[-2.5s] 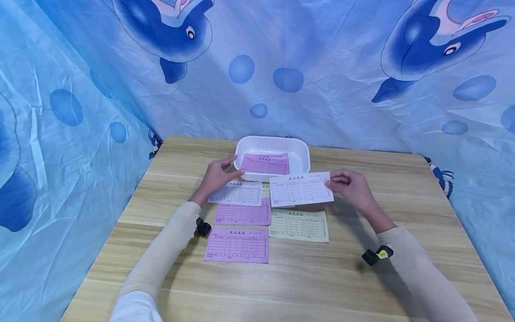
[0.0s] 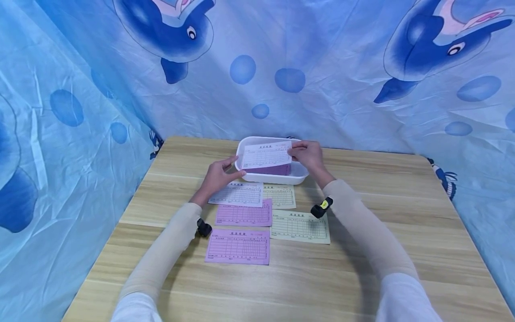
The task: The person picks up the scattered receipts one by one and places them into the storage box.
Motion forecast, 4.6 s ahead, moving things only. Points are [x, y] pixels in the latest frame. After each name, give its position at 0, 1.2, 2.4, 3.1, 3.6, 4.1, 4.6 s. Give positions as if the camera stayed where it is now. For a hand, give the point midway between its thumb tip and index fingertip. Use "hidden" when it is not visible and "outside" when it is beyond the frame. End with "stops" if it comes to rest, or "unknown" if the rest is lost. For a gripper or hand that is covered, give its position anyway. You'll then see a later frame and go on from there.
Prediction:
yellow receipt: [300, 227] [300, 227] [300, 227] [300, 227] [301, 226] [303, 224] [308, 219]
right hand: [285, 149] [291, 149] [319, 199] [321, 213] [319, 218] [323, 218] [329, 212]

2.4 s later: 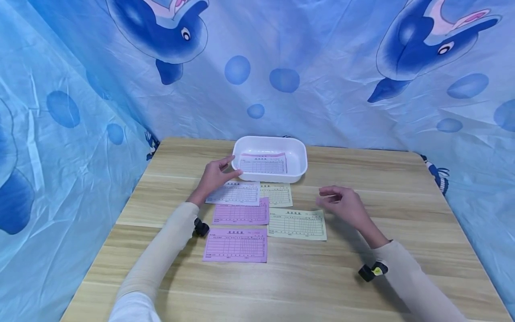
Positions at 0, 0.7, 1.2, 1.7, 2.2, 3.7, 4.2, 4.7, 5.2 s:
yellow receipt: [297, 224] [297, 224] [297, 224] [298, 223] [304, 217] [298, 163] [288, 150] [278, 144] [270, 147]
right hand: [315, 197] [317, 212] [315, 216] [318, 216] [324, 211] [320, 158] [309, 146] [298, 139] [288, 141]

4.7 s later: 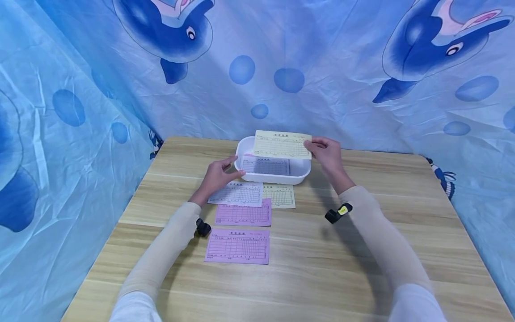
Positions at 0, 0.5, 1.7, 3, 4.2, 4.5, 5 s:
yellow receipt: [282, 145] [274, 148] [265, 162] [267, 166] stops
right hand: [302, 140] [292, 142] [281, 151] [278, 197] [262, 236] stops

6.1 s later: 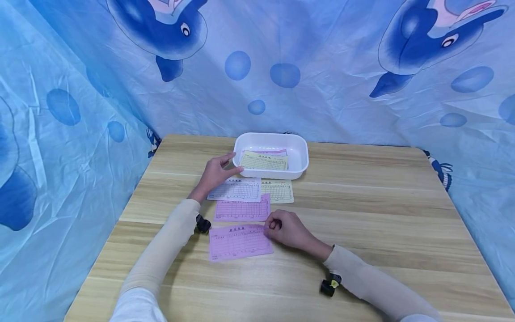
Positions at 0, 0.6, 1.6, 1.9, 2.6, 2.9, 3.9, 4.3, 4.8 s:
pink receipt: [241, 242] [250, 233] [265, 196] [267, 180] [270, 148] [269, 145] [264, 154] [263, 159] [263, 159]
right hand: [261, 234] [267, 220] [285, 183] [288, 169] [290, 141] [289, 138] [280, 146] [279, 144] [284, 140]

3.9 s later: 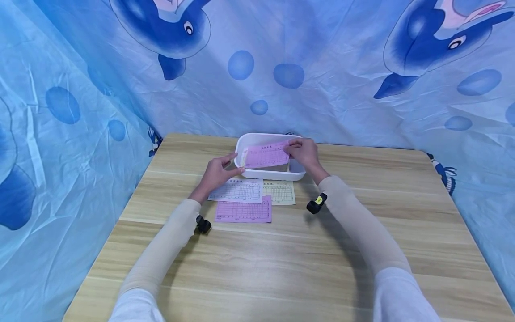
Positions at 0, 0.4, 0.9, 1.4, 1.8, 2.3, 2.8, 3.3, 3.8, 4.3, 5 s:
right hand: [282, 147] [282, 144] [286, 141] [276, 159] [269, 177] [267, 196] [265, 198] [262, 200] [260, 203] [261, 203] [271, 194]

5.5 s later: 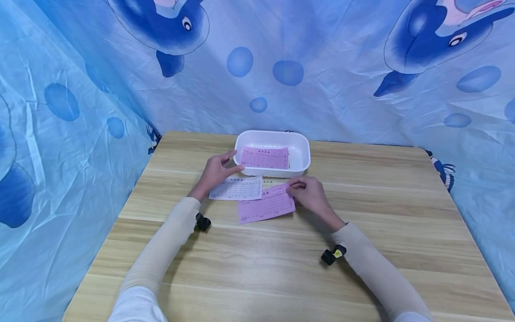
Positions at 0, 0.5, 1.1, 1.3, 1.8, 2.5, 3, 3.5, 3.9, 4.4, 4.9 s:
pink receipt: [266, 205] [281, 199] [299, 192] [298, 187] [290, 165] [276, 141] [270, 144] [265, 149] [264, 156] stops
right hand: [283, 189] [300, 185] [320, 180] [320, 175] [315, 154] [298, 133] [290, 135] [282, 140] [281, 141] [289, 135] [278, 160]

